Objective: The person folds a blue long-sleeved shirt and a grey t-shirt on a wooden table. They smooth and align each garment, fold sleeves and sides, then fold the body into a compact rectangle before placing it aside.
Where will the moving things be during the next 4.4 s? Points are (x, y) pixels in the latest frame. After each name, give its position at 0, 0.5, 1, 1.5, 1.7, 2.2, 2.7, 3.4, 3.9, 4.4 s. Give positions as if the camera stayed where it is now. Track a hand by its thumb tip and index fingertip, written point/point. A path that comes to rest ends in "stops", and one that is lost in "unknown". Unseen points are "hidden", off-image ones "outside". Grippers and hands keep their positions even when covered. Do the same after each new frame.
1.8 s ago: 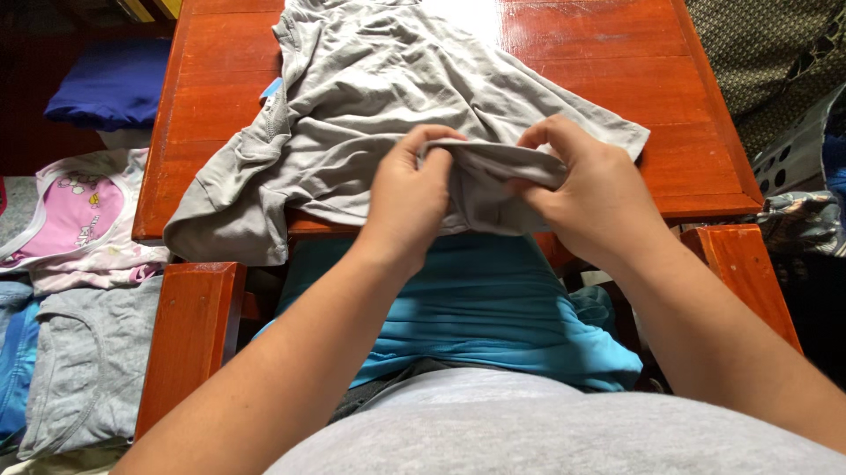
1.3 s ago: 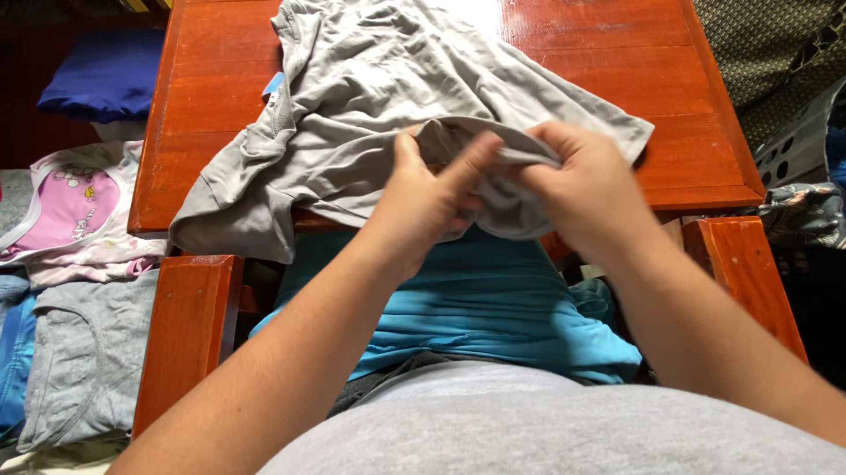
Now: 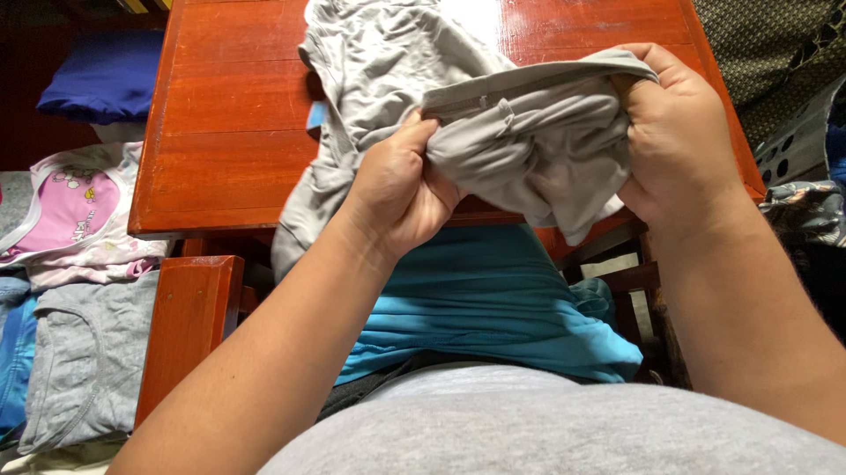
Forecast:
grey t-shirt: (443, 112) (490, 152) (528, 165) (507, 145) (534, 152) (496, 169) (490, 164) (486, 181) (495, 186) (548, 151)
left hand: (438, 106)/(468, 91) (427, 123)/(451, 103) (465, 197)/(478, 175) (414, 104)/(446, 96) (465, 173)/(467, 140) (471, 125)/(485, 137) (446, 114)/(475, 130) (429, 97)/(477, 116) (486, 128)/(509, 153) (438, 176)/(453, 162)
right hand: (618, 63)/(602, 57) (577, 119)/(565, 110) (641, 39)/(611, 41) (578, 82)/(579, 54) (617, 31)/(608, 9) (524, 151)/(511, 134) (512, 185)/(481, 136) (513, 147)/(531, 100) (521, 136)/(512, 128) outside

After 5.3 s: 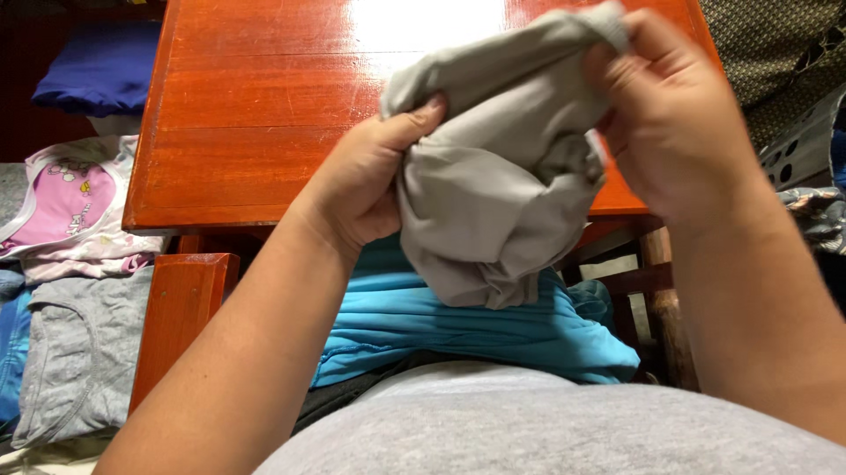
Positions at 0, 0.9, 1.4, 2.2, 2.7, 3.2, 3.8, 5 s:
grey t-shirt: (496, 165) (487, 188) (466, 180) (461, 176) (474, 146) (465, 138) (453, 143) (497, 155)
left hand: (443, 99)/(474, 120) (489, 177)/(486, 141) (436, 125)/(463, 126) (428, 131)/(467, 138) (402, 70)/(439, 84) (377, 61)/(444, 60) (326, 46)/(396, 33) (375, 49)/(463, 61)
right hand: (600, 42)/(579, 40) (540, 108)/(523, 89) (523, 180)/(529, 184) (565, 158)/(542, 132) (579, 67)/(576, 67) (600, 44)/(578, 44) (578, 120)/(524, 114) (638, 42)/(559, 88)

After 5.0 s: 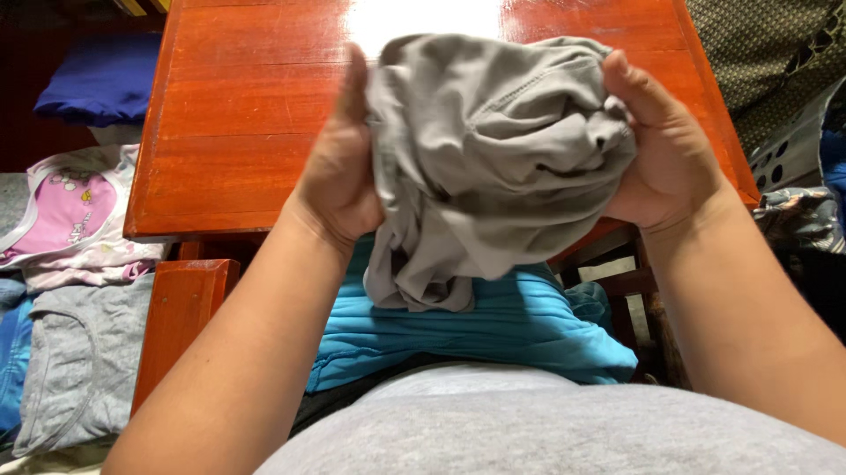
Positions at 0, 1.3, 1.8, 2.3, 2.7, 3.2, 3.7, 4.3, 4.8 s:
grey t-shirt: (486, 158) (466, 105) (432, 104) (460, 111) (514, 104) (632, 115) (485, 96) (394, 99) (401, 104)
left hand: (363, 56)/(451, 67) (123, 12)/(206, 1) (400, 114)/(426, 136) (366, 80)/(406, 84) (301, 85)/(363, 89) (480, 230)/(487, 218) (214, 95)/(221, 83) (425, 174)/(414, 204) (282, 108)/(330, 90)
right hand: (621, 45)/(547, 91) outside (464, 213)/(469, 156) (638, 66)/(600, 65) (722, 65)/(680, 82) (808, 12)/(756, 7) (555, 78)/(563, 43) (558, 109)/(598, 61) (613, 74)/(616, 85)

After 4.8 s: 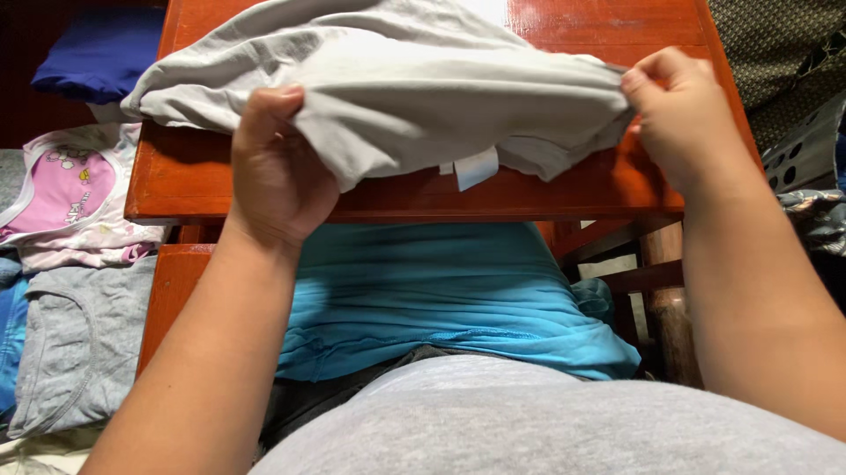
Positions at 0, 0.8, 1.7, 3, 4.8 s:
grey t-shirt: (410, 92) (494, 131) (580, 104) (476, 89) (472, 74)
left hand: (289, 91)/(339, 74) (360, 164)/(359, 170) (366, 16)/(376, 23) (404, 104)/(446, 111) unknown
right hand: (626, 70)/(628, 82) (702, 111)/(692, 97) (718, 143)/(703, 137) (531, 160)/(521, 122) (649, 115)/(686, 99)

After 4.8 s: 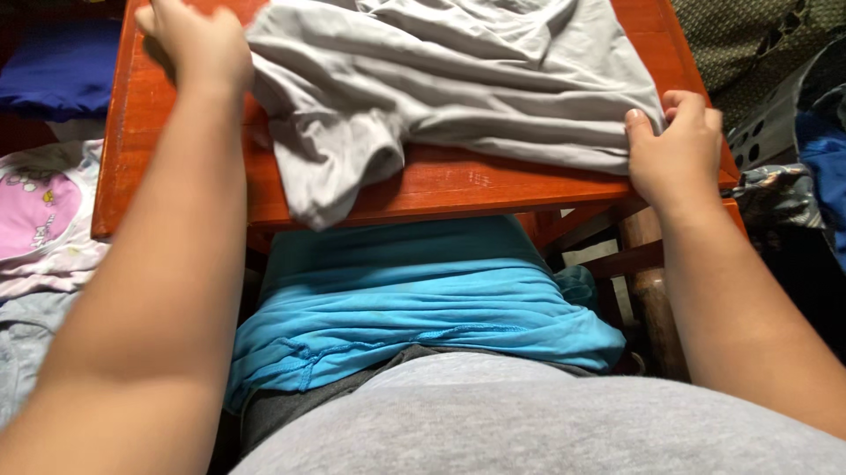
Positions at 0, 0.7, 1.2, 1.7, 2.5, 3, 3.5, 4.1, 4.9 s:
grey t-shirt: (456, 79) (468, 79) (466, 81) (473, 79) (486, 81) stops
right hand: (631, 117)/(667, 101) (672, 98)/(700, 84) (664, 153)/(682, 153) (691, 128)/(708, 121) (404, 182)/(416, 153) (412, 182)/(410, 165) (426, 154)/(426, 152) (390, 175)/(403, 156) (412, 187)/(407, 181)

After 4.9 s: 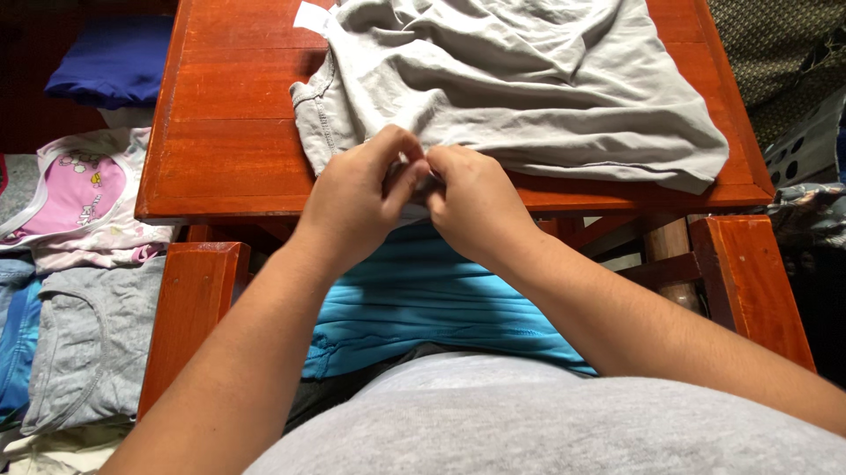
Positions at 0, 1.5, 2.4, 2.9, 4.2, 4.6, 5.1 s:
grey t-shirt: (502, 82) (482, 82) (481, 85) (482, 84) outside (463, 94) (477, 106)
left hand: (425, 171)/(415, 163) (335, 184)/(326, 162) (343, 186)/(331, 162) (342, 184)/(330, 160) outside (318, 206)/(319, 189) (309, 104)/(278, 101)
right hand: (427, 181)/(422, 176) (666, 135)/(689, 124) (673, 149)/(687, 141) (707, 106)/(699, 108) outside (654, 154)/(665, 134) (645, 147)/(642, 155)

